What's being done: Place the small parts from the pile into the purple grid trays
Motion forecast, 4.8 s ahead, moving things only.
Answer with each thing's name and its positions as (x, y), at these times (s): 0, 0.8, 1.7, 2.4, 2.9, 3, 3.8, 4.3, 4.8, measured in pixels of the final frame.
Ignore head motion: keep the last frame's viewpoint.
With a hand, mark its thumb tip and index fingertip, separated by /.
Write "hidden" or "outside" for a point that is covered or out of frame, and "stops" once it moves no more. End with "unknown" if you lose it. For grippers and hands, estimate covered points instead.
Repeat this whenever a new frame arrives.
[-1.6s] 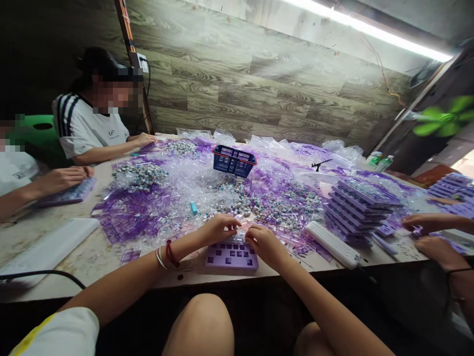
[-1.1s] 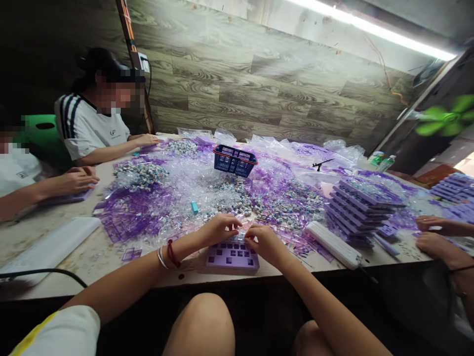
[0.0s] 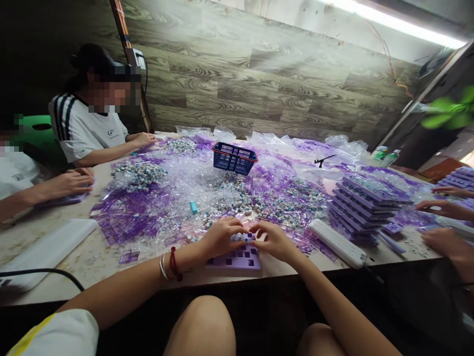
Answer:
left hand: (247, 243)/(249, 235) (245, 243)/(249, 236) (246, 244)/(249, 235) (246, 241)/(246, 237) (246, 242)/(244, 244) (246, 242)/(244, 244) (247, 242)/(247, 244) (244, 242)/(248, 239) (243, 239)/(248, 235)
right hand: (253, 240)/(250, 235) (259, 240)/(255, 239) (255, 238)/(252, 235) (252, 240)/(247, 240) (252, 241)/(246, 243) (253, 241)/(246, 244) (251, 238)/(246, 243) (251, 242)/(244, 244) (245, 234)/(245, 230)

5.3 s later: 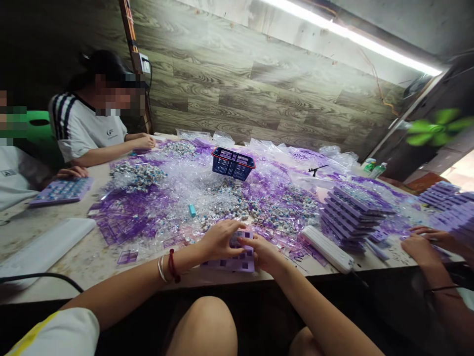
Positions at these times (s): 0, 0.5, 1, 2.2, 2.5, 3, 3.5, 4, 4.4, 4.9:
purple grid tray: (230, 252) (228, 255) (229, 251) (227, 260) (227, 262) (224, 257) stops
left hand: (242, 248)/(246, 232) (243, 251)/(245, 235) (242, 243)/(246, 231) (239, 237)/(240, 238) (242, 255)/(240, 247) (234, 233)/(233, 228) (208, 213)/(213, 215) (211, 208)/(218, 206) (227, 216)/(234, 211) (226, 229)/(234, 235)
right hand: (237, 238)/(237, 235) (232, 240)/(233, 236) (238, 239)/(236, 233) (258, 225)/(251, 224) (250, 222)/(245, 216) (245, 216)/(240, 214) (249, 223)/(244, 220) (249, 222)/(244, 218) (248, 245)/(244, 244) (246, 244)/(242, 244)

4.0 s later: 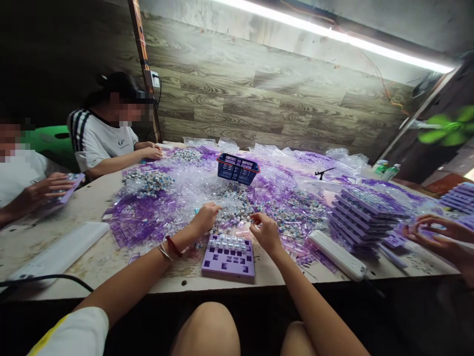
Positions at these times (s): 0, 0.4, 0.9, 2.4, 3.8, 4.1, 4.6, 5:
left hand: (217, 211)/(224, 210) (232, 220)/(238, 214) (231, 233)/(240, 238) (230, 233)/(238, 240) (245, 231)/(243, 236) (245, 233)/(243, 237) (244, 246)/(249, 241) (244, 251)/(247, 243)
right hand: (254, 225)/(249, 221) (254, 249)/(249, 247) (252, 248)/(247, 247) (252, 243)/(249, 245) (245, 236)/(241, 232) (247, 238)/(242, 233) (253, 246)/(251, 244) (253, 249)/(251, 247)

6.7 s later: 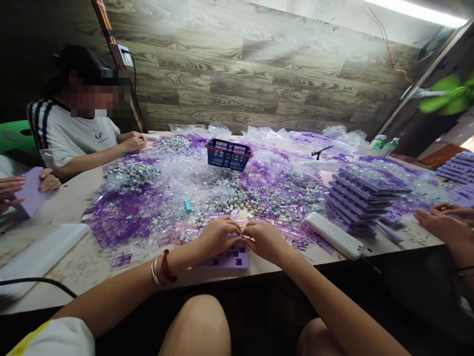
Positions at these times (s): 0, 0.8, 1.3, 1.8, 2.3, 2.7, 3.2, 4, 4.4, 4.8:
purple grid tray: (222, 253) (222, 253) (222, 253) (222, 253) (221, 254) (223, 252) (229, 247) (230, 229) stops
left hand: (243, 240)/(244, 239) (244, 240)/(243, 237) (243, 240)/(240, 240) (243, 241)/(240, 241) (237, 236)/(238, 233) (238, 236)/(241, 229) (240, 235)/(242, 222) (238, 243)/(232, 218) (238, 253)/(232, 226) (238, 251)/(231, 224)
right hand: (243, 239)/(239, 238) (243, 239)/(244, 243) (247, 237)/(245, 244) (247, 239)/(247, 246) (238, 231)/(240, 239) (237, 231)/(237, 240) (242, 224)/(240, 228) (234, 233)/(235, 230) (235, 241)/(231, 231) (235, 238)/(235, 234)

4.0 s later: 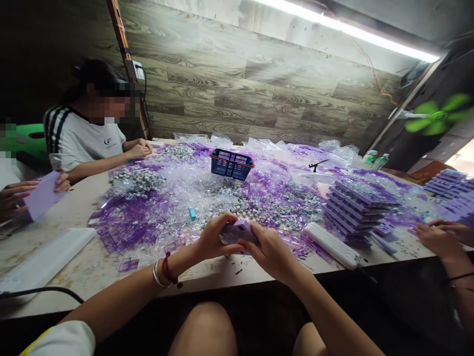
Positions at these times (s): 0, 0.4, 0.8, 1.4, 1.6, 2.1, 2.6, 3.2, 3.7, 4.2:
purple grid tray: (238, 235) (240, 240) (240, 238) (245, 255) (244, 259) (240, 260) (240, 260) (242, 253) (240, 248) (239, 249)
left hand: (246, 248)/(239, 225) (247, 258)/(240, 232) (246, 256)/(239, 231) (206, 205)/(211, 203) (207, 216)/(214, 214) (214, 211)/(216, 208) (218, 215)/(221, 221) (235, 243)/(233, 234) (228, 234)/(228, 230) (221, 221)/(229, 222)
right hand: (241, 239)/(242, 236) (242, 247)/(238, 238) (243, 244)/(242, 240) (255, 231)/(253, 228) (252, 239)/(253, 238) (252, 233)/(248, 231) (242, 220)/(236, 214) (248, 215)/(243, 215) (248, 235)/(238, 232) (237, 242)/(230, 245)

